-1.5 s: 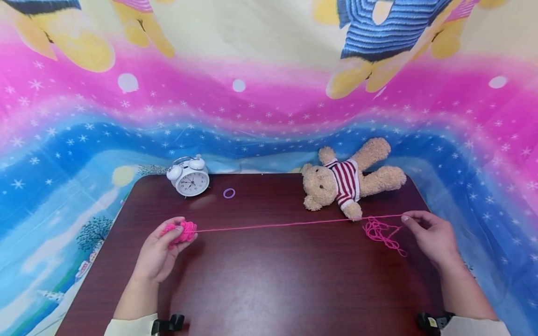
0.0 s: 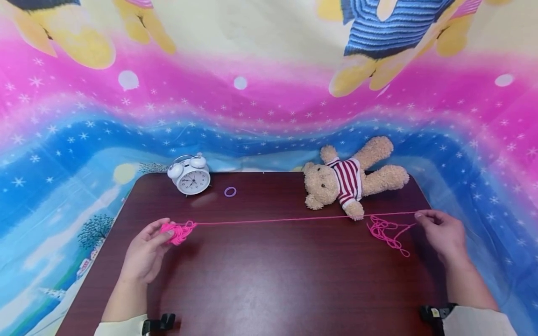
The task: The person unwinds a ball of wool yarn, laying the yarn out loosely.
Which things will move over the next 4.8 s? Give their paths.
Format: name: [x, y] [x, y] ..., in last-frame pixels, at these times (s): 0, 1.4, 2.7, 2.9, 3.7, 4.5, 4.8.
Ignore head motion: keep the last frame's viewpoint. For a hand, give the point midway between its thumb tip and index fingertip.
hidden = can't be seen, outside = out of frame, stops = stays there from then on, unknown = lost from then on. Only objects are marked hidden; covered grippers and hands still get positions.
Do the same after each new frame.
pink yarn ball: [177, 231] [156, 224] [173, 218] [175, 217] [187, 211] [206, 211] [218, 212]
left hand: [169, 224] [161, 219] [176, 214] [178, 212] [189, 208] [208, 205] [219, 206]
right hand: [412, 213] [400, 223] [353, 209] [342, 209] [301, 208] [258, 213] [245, 214]

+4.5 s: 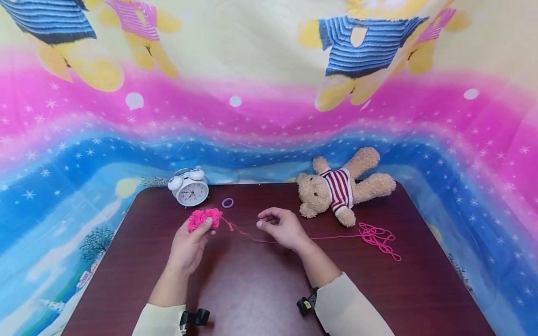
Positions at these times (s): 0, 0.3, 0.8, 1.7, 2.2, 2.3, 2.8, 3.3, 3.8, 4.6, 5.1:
pink yarn ball: [204, 219] [216, 220] [223, 219] [215, 220] [210, 220] [209, 220] [205, 220] [200, 220] [196, 221] [191, 222] [185, 223]
left hand: [206, 214] [217, 215] [225, 215] [217, 215] [212, 215] [212, 215] [207, 215] [203, 215] [199, 216] [193, 218] [188, 218]
right hand: [254, 221] [241, 222] [236, 222] [253, 218] [268, 217] [272, 217] [287, 214] [298, 213] [312, 213] [332, 211] [350, 212]

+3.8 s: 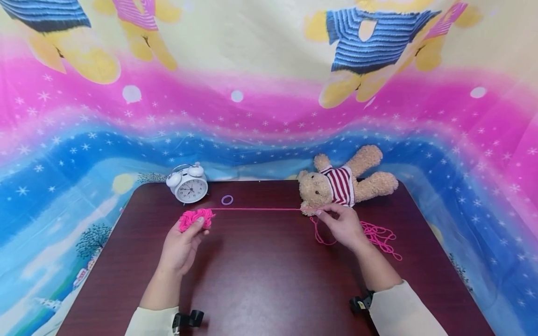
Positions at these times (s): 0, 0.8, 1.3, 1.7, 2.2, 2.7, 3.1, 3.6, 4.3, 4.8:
pink yarn ball: [196, 219] [190, 220] [184, 221] [180, 221] [176, 220] [171, 221] [167, 221] [164, 222] [168, 221] [173, 220]
left hand: [198, 214] [193, 216] [187, 216] [183, 214] [179, 214] [175, 215] [170, 214] [167, 215] [172, 215] [175, 213]
right hand: [313, 211] [334, 210] [352, 211] [366, 212] [384, 215] [400, 218] [405, 219] [396, 225] [382, 226] [370, 219]

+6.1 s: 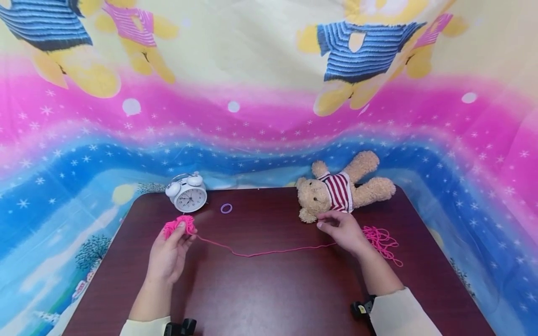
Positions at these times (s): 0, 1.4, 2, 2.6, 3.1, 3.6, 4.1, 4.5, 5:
pink yarn ball: [180, 227] [193, 225] [201, 224] [210, 225] [213, 225] [212, 226] [209, 227] stops
left hand: [183, 220] [196, 218] [203, 218] [211, 220] [214, 220] [213, 220] [211, 221] stops
right hand: [314, 221] [266, 228] [248, 233] [232, 242] [227, 244] [232, 239] [243, 232] [253, 229] [267, 228]

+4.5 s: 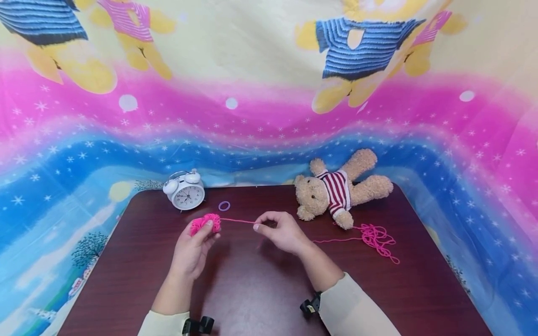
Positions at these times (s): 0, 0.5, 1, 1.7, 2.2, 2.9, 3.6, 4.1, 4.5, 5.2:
pink yarn ball: [205, 224] [203, 225] [198, 226] [192, 227] [188, 227] [182, 228] [176, 229] [172, 229] stops
left hand: [207, 218] [205, 219] [200, 220] [194, 221] [191, 221] [185, 222] [180, 223] [176, 224] stops
right hand: [251, 227] [264, 225] [276, 225] [299, 224] [316, 222] [344, 223] [375, 224] [388, 226] [398, 226] [386, 231]

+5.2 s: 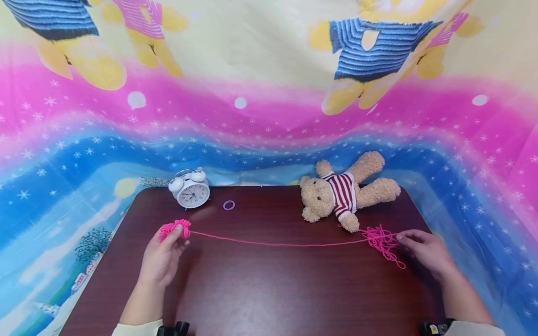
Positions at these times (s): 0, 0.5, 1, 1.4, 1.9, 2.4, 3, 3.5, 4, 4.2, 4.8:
pink yarn ball: [175, 230] [179, 228] [187, 228] [193, 226] [196, 225] [200, 223] [206, 222] [214, 220] [220, 221] stops
left hand: [179, 223] [183, 222] [190, 221] [196, 220] [199, 218] [202, 217] [209, 215] [216, 213] [223, 215] stops
right hand: [392, 235] [379, 233] [363, 227] [339, 222] [318, 222] [301, 222] [279, 227] [259, 228] [241, 227] stops

